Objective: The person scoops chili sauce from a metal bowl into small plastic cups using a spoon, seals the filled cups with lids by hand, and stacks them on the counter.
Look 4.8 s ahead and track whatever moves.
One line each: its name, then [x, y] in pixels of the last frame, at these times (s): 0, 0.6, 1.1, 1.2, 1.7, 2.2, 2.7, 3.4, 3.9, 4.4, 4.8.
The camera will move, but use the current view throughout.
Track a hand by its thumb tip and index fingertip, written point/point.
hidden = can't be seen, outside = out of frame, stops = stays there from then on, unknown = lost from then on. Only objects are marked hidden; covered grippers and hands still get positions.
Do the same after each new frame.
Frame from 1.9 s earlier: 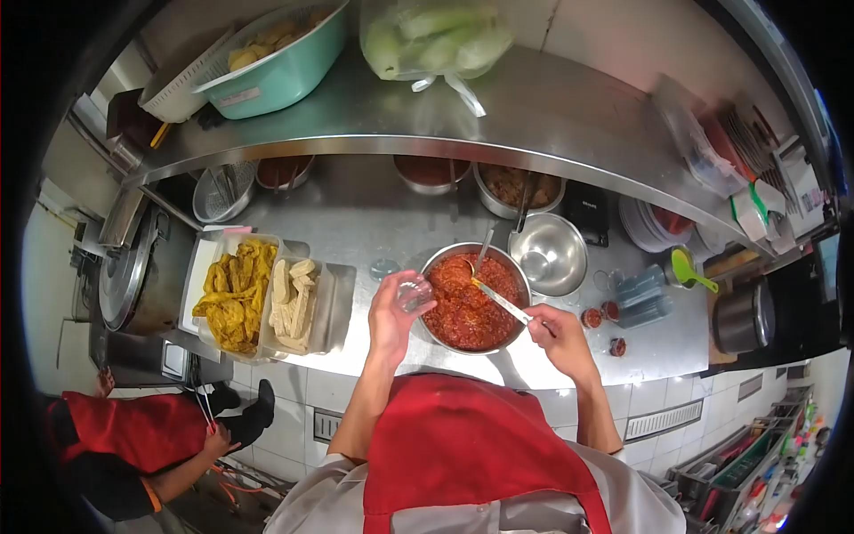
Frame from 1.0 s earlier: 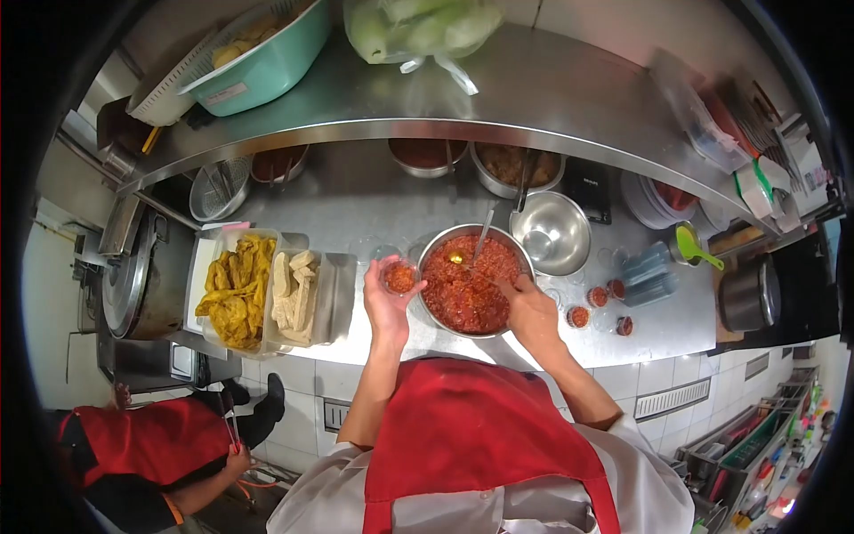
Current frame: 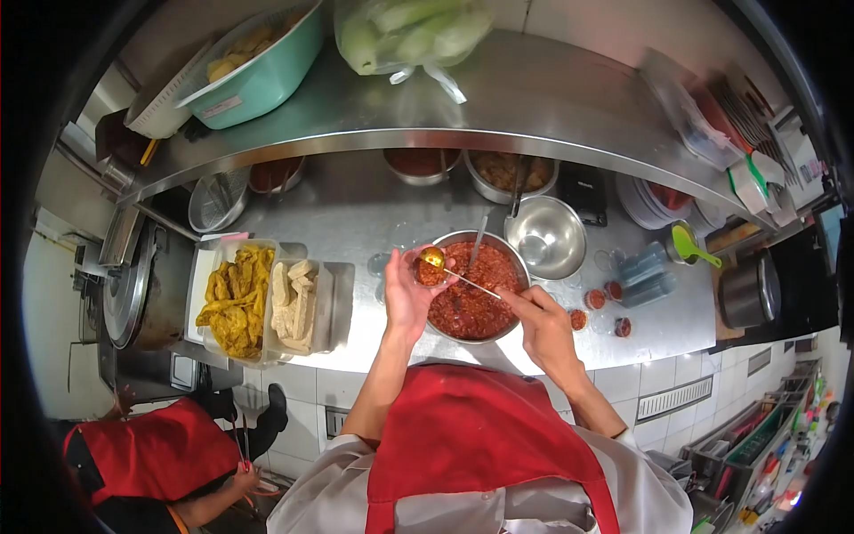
long metal spoon: [470, 282] [488, 300] [501, 313] stops
small clear plastic sauce cup: [427, 270] [502, 292] [610, 203] [602, 192] hidden hidden hidden [663, 339] [655, 327] [671, 342] [688, 356]
left hand: [395, 249]/[431, 248] [465, 263]/[486, 264] [433, 257]/[434, 240] [389, 262]/[383, 247] [341, 281]/[335, 273] [343, 273]/[338, 265] [339, 277]/[332, 269] [514, 287]/[524, 287] [438, 261]/[446, 258] unknown
right hand: [524, 317]/[501, 292] [490, 324]/[509, 276] [601, 214]/[616, 197] [592, 203]/[605, 181] [617, 190]/[618, 161] [622, 184]/[624, 157] [593, 174]/[600, 150] [660, 346]/[673, 326] [652, 323]/[675, 315] unknown

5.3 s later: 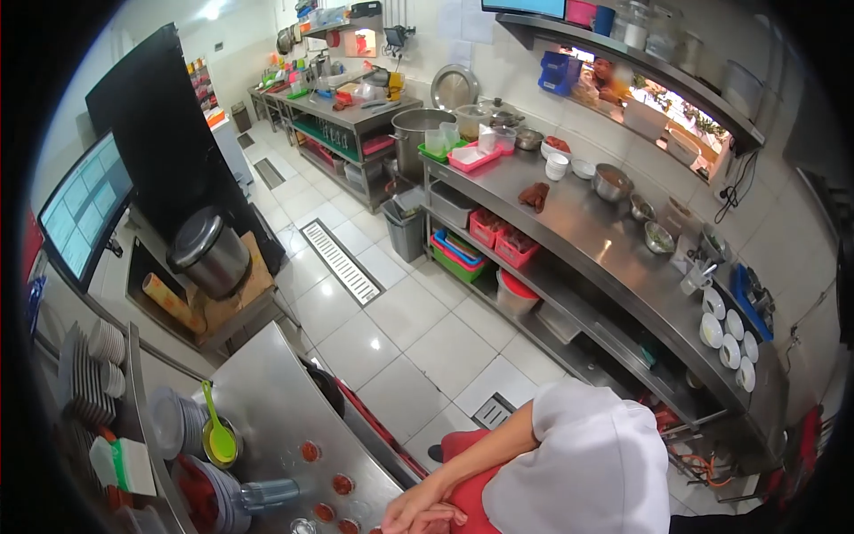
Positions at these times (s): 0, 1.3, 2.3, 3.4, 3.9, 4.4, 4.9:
left hand: [386, 506]/[373, 477] outside outside outside outside outside outside
right hand: outside [367, 489]/[343, 483] [336, 516]/[320, 514] outside outside outside outside

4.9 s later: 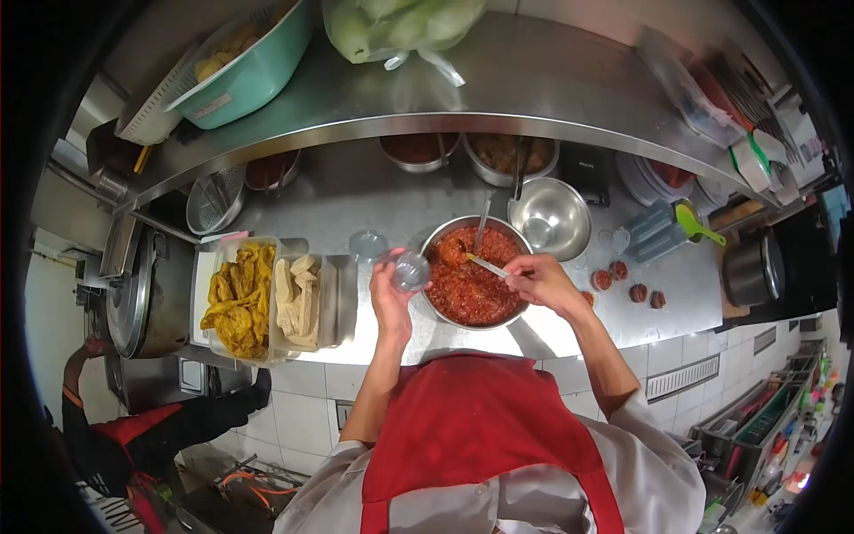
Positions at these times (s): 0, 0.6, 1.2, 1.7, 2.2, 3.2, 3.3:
long metal spoon: [488, 266] [472, 265] [471, 259] [485, 264] [462, 268] hidden hidden
small clear plastic sauce cup: [410, 272] [432, 254] [398, 265] [401, 272] [423, 262] [453, 286] [455, 290]
left hand: [388, 265]/[400, 249] [395, 248]/[426, 235] [359, 261]/[390, 245] [373, 261]/[393, 250] [386, 250]/[417, 240] [415, 295]/[425, 280] [419, 298]/[428, 285]
right hand: [507, 282]/[504, 282] [500, 289]/[495, 281] [496, 281]/[487, 269] [506, 280]/[501, 276] [498, 292]/[486, 279] [426, 328]/[420, 291] [436, 330]/[425, 294]

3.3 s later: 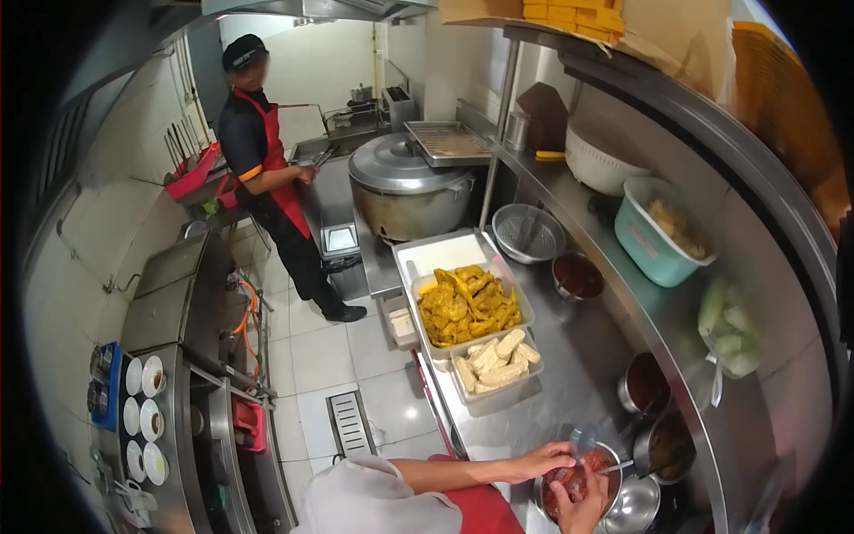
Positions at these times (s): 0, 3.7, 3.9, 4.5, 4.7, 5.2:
long metal spoon: hidden hidden hidden [599, 479] [593, 483] [615, 490]
small clear plastic sauce cup: [571, 478] hidden hidden outside stops
small clear plastic sauce cup: hidden [528, 446] [551, 433] [571, 427] [572, 429] [588, 447]
left hand: [574, 461]/[580, 461] [539, 421]/[545, 441] [552, 409]/[563, 425] [571, 408]/[579, 411] [572, 410]/[579, 414] [590, 429]/[600, 434]
right hand: [560, 484]/[582, 464] [585, 508]/[599, 495] [600, 512]/[601, 497] [593, 505]/[596, 497] [594, 509]/[597, 495] [605, 525]/[611, 511]

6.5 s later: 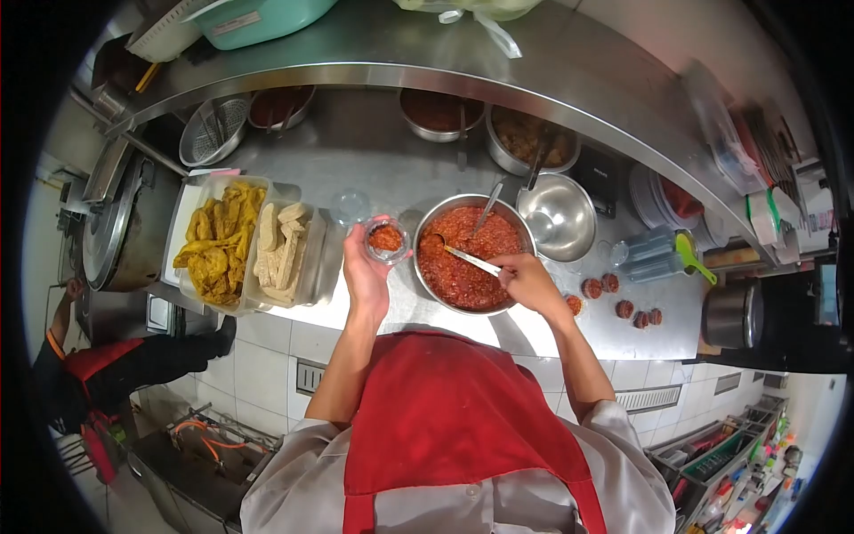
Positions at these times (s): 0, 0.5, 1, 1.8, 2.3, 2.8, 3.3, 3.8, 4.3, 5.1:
long metal spoon: [471, 260] [481, 248] [511, 235] [527, 271] [536, 291] [536, 291] [508, 274] [483, 262] [507, 245] [501, 244]
small clear plastic sauce cup: [386, 240] [433, 230] [432, 229] [495, 297] [610, 310] [605, 325] stops
small clear plastic sauce cup: hidden hidden hidden hidden [501, 286] [467, 271] [383, 245] [381, 253] [431, 237] [389, 232]
left hand: [355, 226]/[383, 217] [401, 207]/[435, 207] [403, 209]/[433, 200] [488, 280]/[500, 267] [490, 265]/[503, 257] [449, 248]/[463, 239] [359, 229]/[381, 223] [360, 237]/[378, 233] [405, 211]/[432, 213] [357, 217]/[391, 212]
right hand: [505, 278]/[491, 266] [534, 290]/[514, 264] [539, 281]/[532, 257] [509, 322]/[526, 284] [610, 323]/[633, 306] [604, 321]/[620, 327] [531, 293]/[541, 281] [510, 273]/[506, 266] [538, 278]/[532, 265] [526, 277]/[518, 262]

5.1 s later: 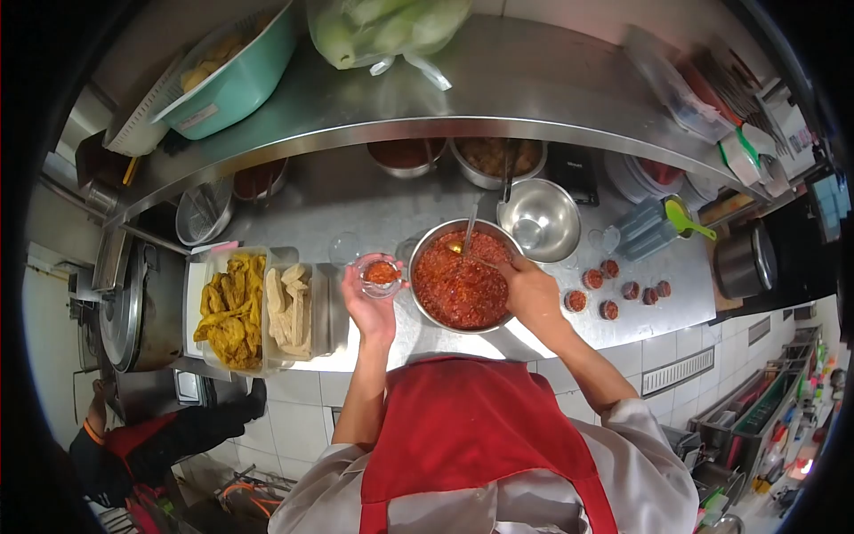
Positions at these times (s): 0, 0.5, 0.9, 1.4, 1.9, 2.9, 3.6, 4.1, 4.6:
long metal spoon: [483, 262] [487, 265] [472, 269] [512, 275] [529, 297] stops
small clear plastic sauce cup: [379, 275] [394, 274] [432, 255] [408, 258] [423, 273] [404, 271] [392, 275] [485, 284] [476, 282]
white paper tissue: [761, 139] [761, 139] [761, 139] [761, 139] [761, 139] [761, 139] [819, 214] [512, 300] [554, 356]
left hand: [347, 268]/[376, 256] [368, 260]/[395, 255] [400, 238]/[435, 234] [371, 251]/[404, 239] [386, 255]/[425, 251] [365, 256]/[402, 252] [356, 263]/[390, 256] [474, 268]/[489, 255] [455, 258]/[481, 254]
right hand: [516, 286]/[505, 275] [517, 280]/[508, 275] [523, 292]/[506, 275] [544, 297]/[535, 285] [465, 315]/[458, 261] [649, 273]/[621, 208] [820, 220]/[824, 216] [499, 302]/[525, 252] [560, 314]/[555, 305]

